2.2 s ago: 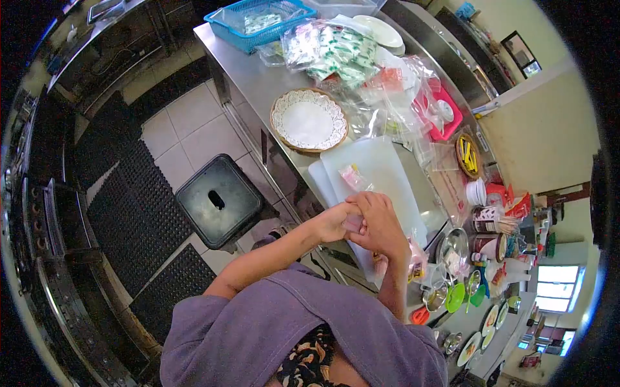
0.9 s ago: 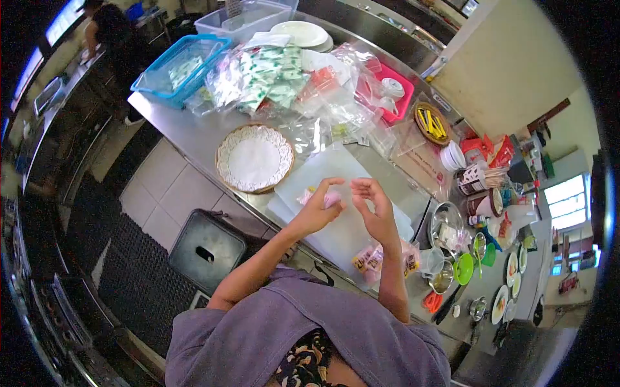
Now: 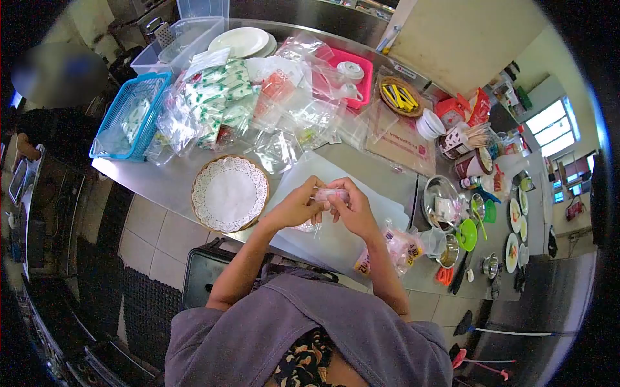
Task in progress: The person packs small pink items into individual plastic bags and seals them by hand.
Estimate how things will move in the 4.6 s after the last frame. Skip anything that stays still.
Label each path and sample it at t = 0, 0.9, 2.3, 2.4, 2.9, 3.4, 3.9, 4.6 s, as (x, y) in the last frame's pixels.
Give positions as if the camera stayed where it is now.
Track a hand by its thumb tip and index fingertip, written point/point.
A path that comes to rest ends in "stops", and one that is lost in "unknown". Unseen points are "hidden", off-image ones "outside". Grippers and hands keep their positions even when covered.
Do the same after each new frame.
small clear plastic bag with pink and yellow contents: (308, 225) (319, 213) (331, 219) (331, 219) (330, 217) (329, 216) (325, 209) (325, 210)
small wrapped pink item: (331, 195) (351, 212) (352, 217) (352, 217) (352, 214) stops
left hand: (329, 207)/(327, 195) (322, 220)/(322, 204) (342, 229)/(344, 199) (342, 228)/(343, 198) (341, 226)/(343, 194) (338, 222)/(342, 193) (335, 224)/(331, 196) (338, 224)/(339, 199)
right hand: (332, 196)/(331, 188) (349, 211)/(350, 204) (349, 218)/(347, 205) (347, 217)/(347, 206) (342, 214)/(348, 209) (337, 212)/(345, 201) (340, 209)/(345, 201) (342, 207)/(346, 205)

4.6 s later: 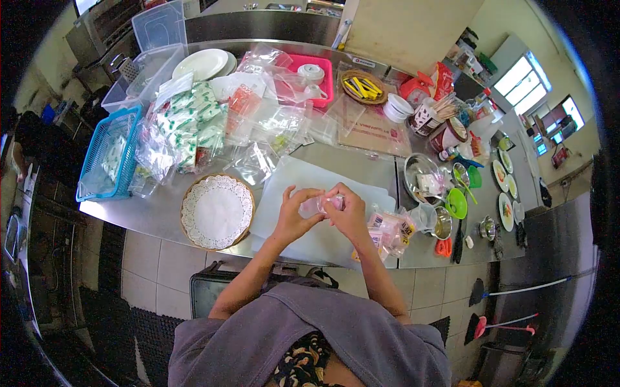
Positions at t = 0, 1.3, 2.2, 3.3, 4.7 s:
small clear plastic bag with pink and yellow contents: (310, 206) (299, 202) (300, 200) (306, 193) (305, 186)
small wrapped pink item: (333, 202) (330, 208) (325, 201) (326, 193) (313, 186)
left hand: (325, 218)/(321, 193) (309, 209)/(303, 194) (315, 202)/(314, 198) (319, 194)/(318, 192) (318, 197)/(312, 180)
right hand: (326, 200)/(329, 197) (321, 208)/(330, 191) (323, 206)/(327, 191) (323, 197)/(329, 184) (321, 189)/(324, 189)

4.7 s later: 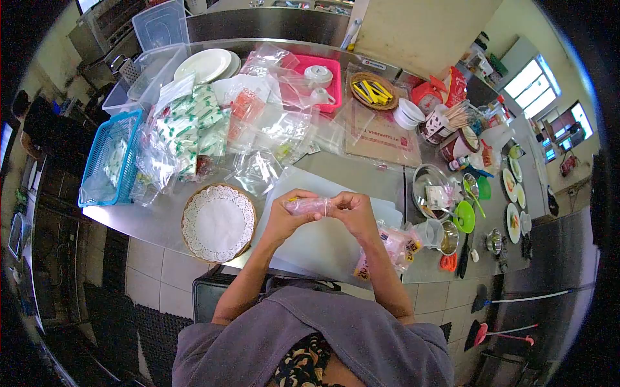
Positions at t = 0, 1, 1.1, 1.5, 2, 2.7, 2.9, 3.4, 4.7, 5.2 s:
small clear plastic bag with pink and yellow contents: (308, 205) (307, 199) (305, 199) (307, 208) (299, 216) (286, 228) (288, 233) (311, 239) (356, 244) (360, 246)
left hand: (321, 217)/(315, 199) (315, 208)/(310, 192) (313, 209)/(306, 191) (317, 217)/(310, 198) (312, 226)/(306, 208) (290, 234)/(288, 225) (292, 238)/(291, 230) (305, 234)/(301, 231) (353, 237)/(354, 235) (369, 239)/(363, 239)
right hand: (325, 209)/(327, 207) (331, 199)/(331, 195) (328, 202)/(330, 196) (319, 210)/(325, 204) (315, 221)/(317, 217) (302, 235)/(305, 228) (303, 236)/(304, 230) (315, 242)/(318, 233) (372, 238)/(373, 234) (374, 239)/(375, 235)

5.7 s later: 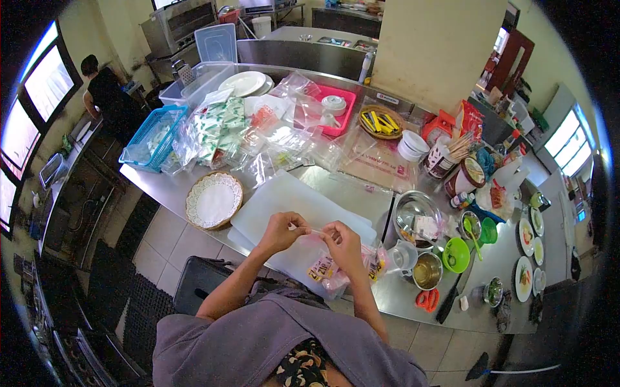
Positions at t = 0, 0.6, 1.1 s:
left hand: (308, 231)/(305, 228) (265, 205)/(262, 193) (204, 170)/(198, 161)
right hand: (326, 235)/(327, 232) (311, 207)/(317, 194) (226, 198)/(228, 186)

